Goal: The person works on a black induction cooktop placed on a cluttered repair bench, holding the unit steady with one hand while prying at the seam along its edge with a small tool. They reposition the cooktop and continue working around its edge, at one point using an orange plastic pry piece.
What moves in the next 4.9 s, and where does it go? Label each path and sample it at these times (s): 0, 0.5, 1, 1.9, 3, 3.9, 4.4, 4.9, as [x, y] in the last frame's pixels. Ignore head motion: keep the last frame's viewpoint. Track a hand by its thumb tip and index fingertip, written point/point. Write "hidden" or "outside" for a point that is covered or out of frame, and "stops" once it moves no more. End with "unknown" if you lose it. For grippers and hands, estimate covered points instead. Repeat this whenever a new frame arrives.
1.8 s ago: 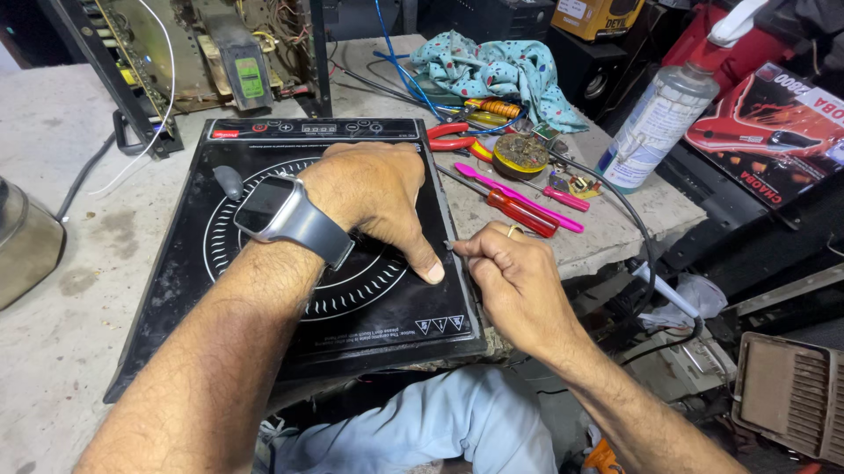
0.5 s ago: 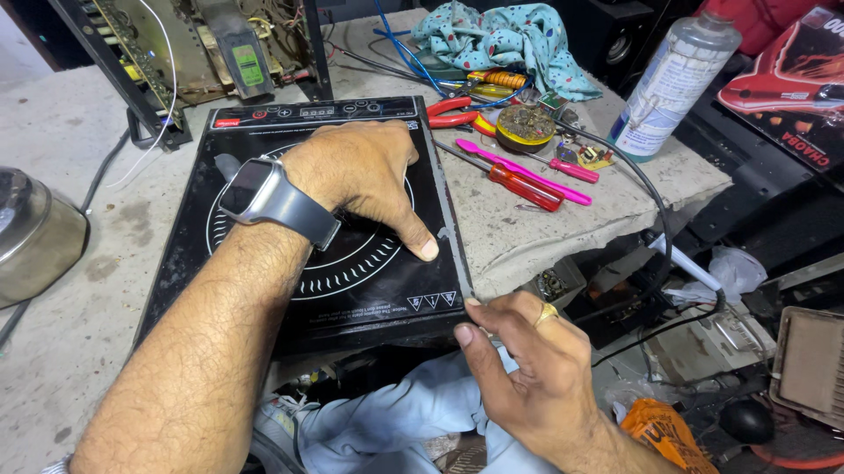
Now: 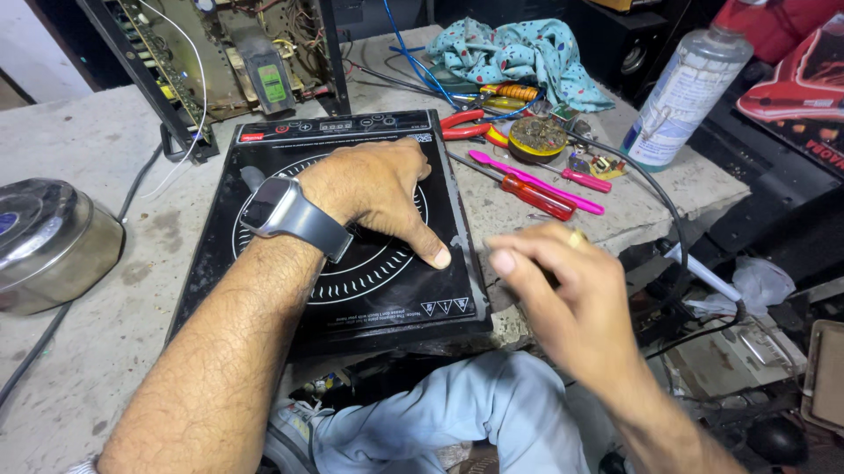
small grey piece of putty: [485, 249] [450, 239] [446, 216] [440, 184] [445, 153] [426, 137] hidden hidden
left hand: [433, 266]/[405, 182] [430, 271]/[411, 176] [422, 271]/[409, 166] [421, 275]/[407, 176] [416, 274]/[407, 174] [414, 280]/[410, 163] [416, 280]/[407, 174] [419, 280]/[403, 191]
right hand: [491, 258]/[485, 248] [452, 243]/[462, 239] [500, 191]/[499, 192] [445, 191]/[442, 183] [452, 158]/[454, 151] [435, 146]/[430, 137] [439, 131]/[448, 108] [438, 131]/[445, 111]

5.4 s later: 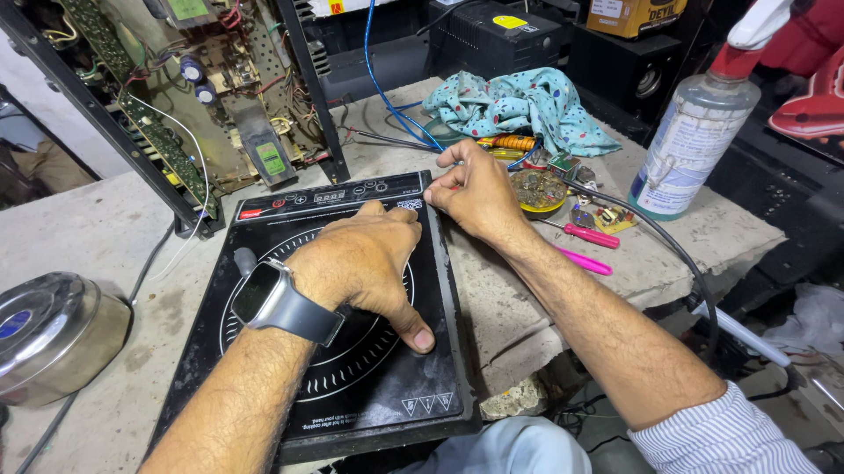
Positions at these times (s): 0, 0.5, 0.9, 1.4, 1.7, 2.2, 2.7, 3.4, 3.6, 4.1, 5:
left hand: [414, 355]/[396, 262] [413, 355]/[398, 262] [417, 356]/[397, 262] [421, 352]/[422, 269] [428, 351]/[407, 253] [432, 351]/[413, 249] [433, 348]/[407, 248] [433, 344]/[408, 247] [432, 344]/[400, 257] [431, 342]/[403, 255] [431, 337]/[403, 243]
right hand: [430, 193]/[443, 164] [441, 190]/[449, 166] [455, 204]/[449, 174] [465, 224]/[456, 188] [468, 235]/[464, 198] [475, 257]/[469, 219] [479, 288]/[473, 248] [496, 338]/[486, 291] [500, 356]/[492, 306] [515, 403]/[505, 348] [536, 447]/[548, 384]

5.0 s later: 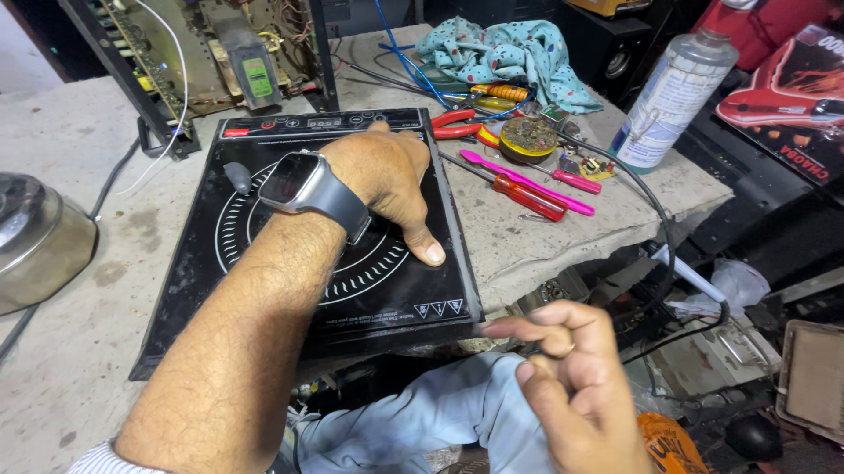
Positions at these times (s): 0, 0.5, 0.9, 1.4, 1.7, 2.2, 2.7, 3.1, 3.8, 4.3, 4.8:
left hand: [427, 265]/[398, 178] [422, 271]/[396, 185] [420, 275]/[399, 182] [424, 272]/[402, 184] [423, 273]/[399, 190] [421, 274]/[399, 185] [425, 273]/[400, 184] [423, 273]/[402, 181] [431, 271]/[410, 180] [438, 270]/[417, 183] [438, 271]/[409, 180]
right hand: [524, 358]/[540, 303] [496, 214]/[508, 154] [470, 173]/[462, 119] [467, 186]/[455, 146] [474, 147]/[463, 106] [461, 163]/[452, 123] [461, 160]/[457, 130] [462, 171]/[457, 139] [467, 180]/[458, 147] [479, 207]/[467, 171] [490, 236]/[480, 201]

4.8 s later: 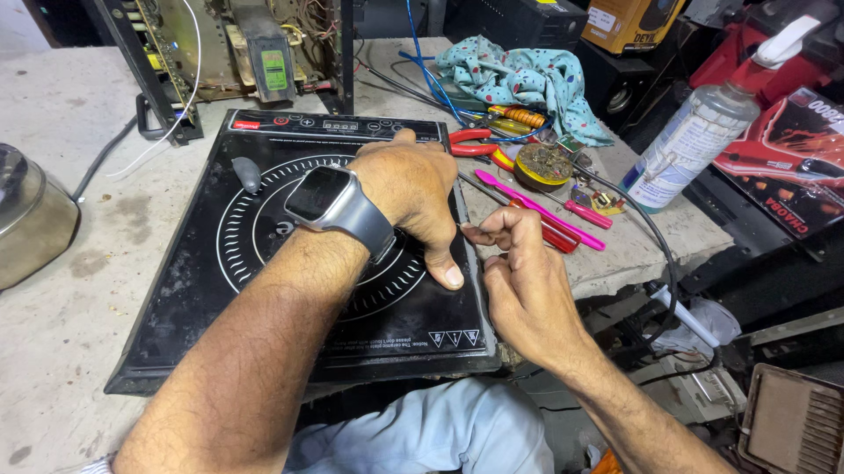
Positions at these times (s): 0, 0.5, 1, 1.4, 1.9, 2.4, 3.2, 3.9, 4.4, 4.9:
left hand: [446, 293]/[421, 194] [443, 289]/[420, 193] [447, 286]/[422, 192] [446, 288]/[427, 189] [444, 284]/[429, 190] [441, 280]/[417, 188] [403, 292]/[407, 183] [412, 298]/[416, 177] [451, 288]/[427, 209] [477, 271]/[443, 204]
right hand: [500, 261]/[495, 224] [509, 305]/[505, 267] [516, 359]/[521, 320] [506, 391]/[525, 350] [430, 431]/[497, 358] [413, 445]/[459, 364] [458, 446]/[448, 410] [525, 365]/[505, 348] [521, 153]/[523, 129] [549, 82]/[550, 97]

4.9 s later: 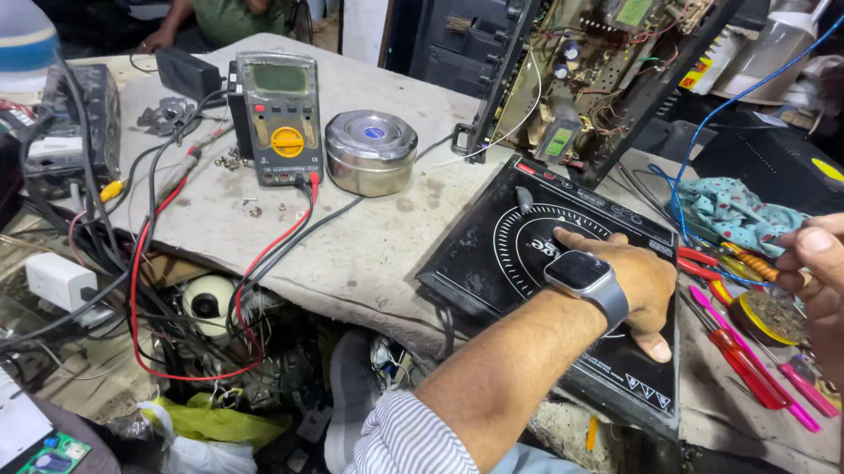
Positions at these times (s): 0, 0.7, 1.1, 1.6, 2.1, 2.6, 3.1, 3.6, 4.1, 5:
left hand: [663, 362]/[648, 295] [651, 366]/[625, 293] [597, 330]/[620, 283] [593, 331]/[620, 288] [593, 336]/[626, 280] [592, 336]/[616, 284] [598, 352]/[603, 299] [600, 356]/[621, 292] [602, 355]/[628, 289] [616, 345]/[645, 275]
right hand: [813, 245]/[806, 260] [637, 405]/[639, 376] [580, 374]/[571, 345] [567, 384]/[554, 350] [576, 394]/[551, 351] [564, 404]/[559, 372] [568, 399]/[582, 389] [587, 413]/[590, 390] [606, 422]/[617, 405] [612, 406]/[613, 390]

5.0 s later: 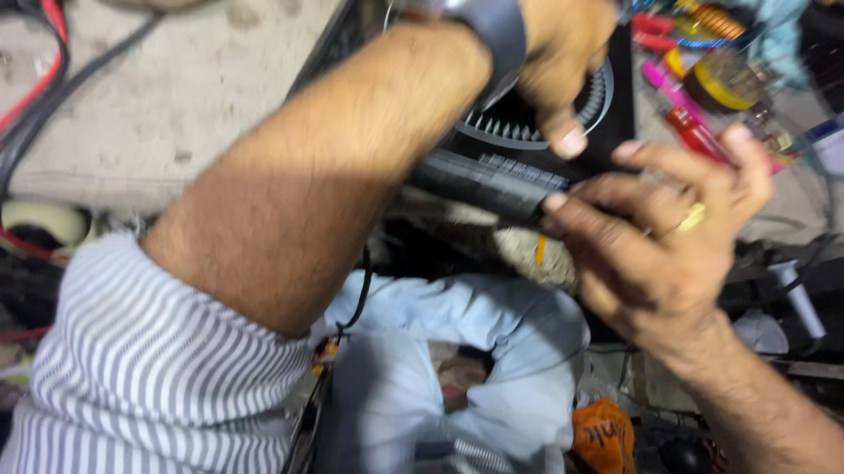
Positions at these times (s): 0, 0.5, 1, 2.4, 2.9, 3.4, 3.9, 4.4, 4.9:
right hand: [567, 227]/[569, 209] [420, 343]/[420, 334] [403, 342]/[402, 333] [635, 251]/[647, 227] [595, 226]/[645, 202] [594, 262]/[595, 230] [574, 300]/[580, 252] [585, 289]/[577, 282] [596, 309]/[585, 293]

